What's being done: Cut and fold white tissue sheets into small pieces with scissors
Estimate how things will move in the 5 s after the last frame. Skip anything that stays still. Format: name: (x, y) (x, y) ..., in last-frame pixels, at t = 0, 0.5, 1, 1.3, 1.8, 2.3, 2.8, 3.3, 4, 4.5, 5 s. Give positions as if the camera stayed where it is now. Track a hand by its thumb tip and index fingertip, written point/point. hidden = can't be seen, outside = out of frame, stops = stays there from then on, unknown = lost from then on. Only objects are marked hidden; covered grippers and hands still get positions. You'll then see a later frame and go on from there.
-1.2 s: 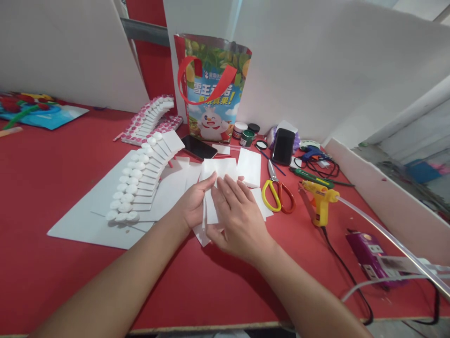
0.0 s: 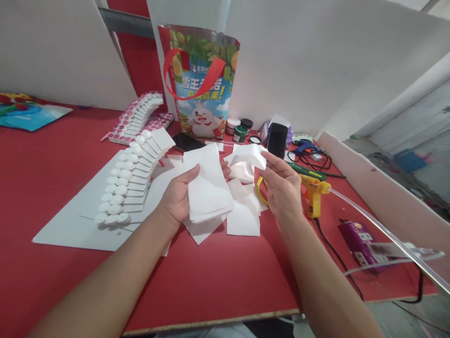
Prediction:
stack of white tissue sheets: (208, 184) (213, 191) (215, 190) (214, 190) (216, 190) (215, 190) (212, 201) (219, 199) (222, 198) (199, 177) (206, 182)
white tissue sheet: (246, 160) (231, 171) (238, 171) (243, 174) (243, 178) (247, 179) (238, 172) (223, 190) (225, 194) hidden hidden
left hand: (203, 165)/(216, 161) (210, 171)/(225, 173) (214, 170)/(229, 171) (215, 171)/(231, 172) (218, 173)/(235, 173) (217, 172)/(233, 172) (220, 176)/(240, 178) (209, 163)/(246, 179) (224, 178)/(245, 184) (194, 159)/(205, 151) (203, 164)/(215, 162)
right hand: (262, 169)/(261, 154) (243, 173)/(243, 176) (228, 188)/(230, 175) (249, 167)/(243, 183) (247, 171)/(247, 182) (247, 174)/(252, 182) (240, 181)/(242, 189) (226, 199)/(233, 211) (227, 202)/(232, 214) (252, 179)/(255, 184) (246, 182)/(250, 169)

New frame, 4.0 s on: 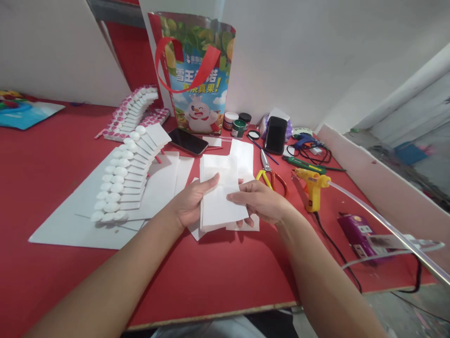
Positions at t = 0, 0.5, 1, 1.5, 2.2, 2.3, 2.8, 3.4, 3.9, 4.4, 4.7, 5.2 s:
stack of white tissue sheets: (220, 193) (196, 173) (204, 178) (212, 192) (216, 192) (216, 192) (200, 175) (202, 178) (207, 180) (221, 202) (218, 202) (219, 195)
white tissue sheet: hidden (235, 172) (237, 174) (225, 178) (220, 185) (220, 185) hidden hidden hidden hidden hidden hidden
white tissue sheet: hidden hidden hidden hidden hidden hidden (237, 187) (236, 187) (261, 169) (225, 178) (226, 186) (221, 190)
left hand: (222, 173)/(243, 179) (191, 155)/(202, 147) (200, 160)/(213, 158) (214, 169)/(228, 175) (210, 163)/(243, 173) (215, 167)/(244, 174) (194, 155)/(209, 152) (196, 158)/(208, 154) (204, 160)/(220, 160) (227, 176)/(240, 177) (221, 174)/(237, 170) (221, 174)/(238, 172)
right hand: (225, 198)/(230, 210) (251, 174)/(254, 179) (244, 178)/(248, 164) (223, 184)/(216, 176) (215, 192)/(208, 193) (213, 193)/(206, 193) (253, 174)/(249, 169) (244, 188)/(235, 189) (273, 156)/(281, 162) (243, 168)/(240, 164) (245, 170)/(252, 156) (231, 185)/(226, 174)

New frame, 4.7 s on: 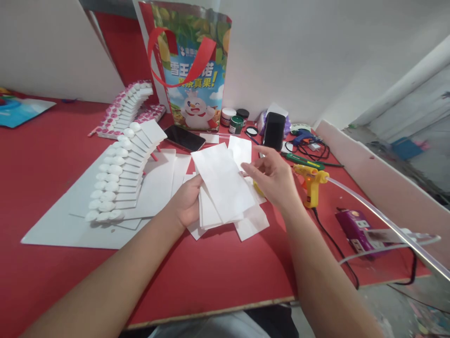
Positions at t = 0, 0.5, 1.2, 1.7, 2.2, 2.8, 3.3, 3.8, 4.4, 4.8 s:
stack of white tissue sheets: (217, 199) (217, 192) (219, 190) (204, 177) (203, 176) (211, 182) (212, 184) (214, 189) (224, 197) (213, 182)
white tissue sheet: (251, 220) (251, 220) (251, 220) (251, 220) (248, 209) (246, 182) (255, 171) (244, 233) (226, 199) hidden
left hand: (219, 170)/(235, 167) (219, 171)/(236, 168) (217, 167)/(231, 173) (203, 160)/(214, 155) (200, 160)/(211, 155) (210, 164)/(224, 164) (213, 167)/(230, 169) (229, 182)/(244, 180) (229, 175)/(242, 180) (213, 166)/(230, 162)
right hand: (243, 166)/(250, 152) (229, 182)/(224, 171) (231, 183)/(222, 176) (255, 177)/(253, 181) (249, 211)/(243, 201) (256, 167)/(250, 167) (264, 160)/(264, 155) (242, 183)/(246, 181) (233, 174)/(235, 176) (259, 161)/(259, 163)

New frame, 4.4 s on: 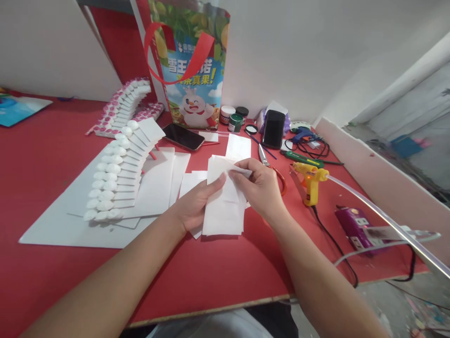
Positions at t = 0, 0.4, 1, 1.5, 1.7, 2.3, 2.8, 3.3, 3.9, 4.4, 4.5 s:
stack of white tissue sheets: (223, 195) (211, 181) (202, 174) (212, 185) (211, 191) (219, 192) (221, 190) (221, 194) (219, 193) (201, 176) (203, 177)
white tissue sheet: (248, 193) (248, 193) (243, 190) (254, 194) (239, 197) (214, 193) (210, 205) (221, 193) (220, 193) hidden hidden
white tissue sheet: hidden hidden hidden hidden hidden hidden hidden (246, 202) (246, 202) (241, 193) (241, 192)
left hand: (228, 173)/(241, 178) (212, 164)/(229, 161) (199, 157)/(210, 149) (216, 170)/(230, 169) (225, 178)/(236, 173) (228, 178)/(235, 181) (227, 182)/(224, 184) (224, 168)/(239, 175) (225, 178)/(236, 177) (200, 159)/(210, 152) (201, 160)/(212, 154)
right hand: (232, 172)/(233, 175) (258, 159)/(258, 161) (254, 180)/(240, 182) (252, 160)/(258, 160) (238, 166)/(244, 167) (218, 181)/(221, 163) (215, 187)/(221, 168) (232, 176)/(235, 161) (232, 176)/(236, 157) (257, 198)/(245, 191) (252, 193)/(242, 187)

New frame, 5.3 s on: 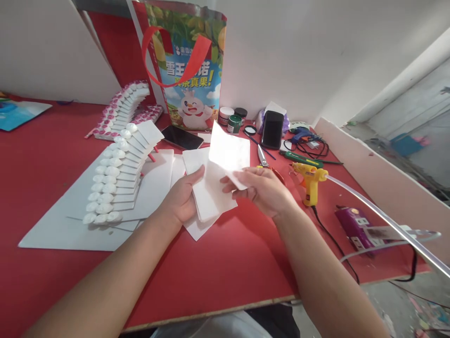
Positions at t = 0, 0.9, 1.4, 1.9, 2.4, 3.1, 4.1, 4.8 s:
stack of white tissue sheets: (209, 186) (210, 186) (185, 169) (187, 169) (192, 170) (208, 184) (210, 185) (192, 172)
white tissue sheet: (229, 157) (212, 185) hidden hidden hidden hidden hidden hidden
white tissue sheet: hidden hidden (217, 197) (230, 201) (229, 199) (271, 153) (211, 183) hidden
white tissue sheet: hidden hidden hidden (253, 213) (253, 213) (253, 213) hidden (245, 200)
white tissue sheet: (200, 223) (200, 223) (199, 219) (240, 222) stops
left hand: (209, 166)/(221, 165) (211, 162)/(230, 169) (179, 152)/(189, 141) (182, 152)/(191, 142) (188, 155)/(197, 145) (211, 168)/(223, 166) (190, 149)/(225, 160) (188, 154)/(196, 144)
right hand: (233, 172)/(232, 180) (221, 199)/(235, 206) (209, 204)/(203, 186) (240, 190)/(241, 191) (229, 210)/(230, 185) (271, 149)/(276, 148) (216, 193)/(224, 202) (248, 188)/(252, 188)

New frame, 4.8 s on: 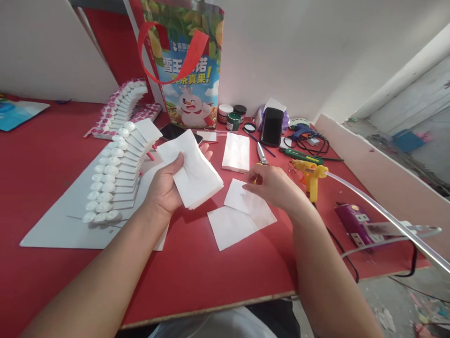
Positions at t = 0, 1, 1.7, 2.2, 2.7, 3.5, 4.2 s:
stack of white tissue sheets: (191, 170) (195, 172) (209, 182) (209, 187) (211, 188) (200, 173) (202, 176)
white tissue sheet: (244, 197) (240, 167) (216, 181) (234, 182) (218, 183) hidden hidden
white tissue sheet: (238, 223) (238, 223) (238, 223) (238, 223) (238, 223) (238, 223) (257, 164)
left hand: (187, 152)/(195, 141) (193, 154)/(202, 147) (209, 172)/(217, 167) (210, 171)/(217, 169) (211, 168)/(224, 167) (201, 158)/(211, 151) (203, 162)/(212, 157)
right hand: (247, 185)/(251, 185) (256, 165)/(254, 172) (237, 171)/(239, 162) (241, 177)/(249, 182) (221, 181)/(227, 176) (235, 182)/(240, 183) (270, 159)/(266, 159)

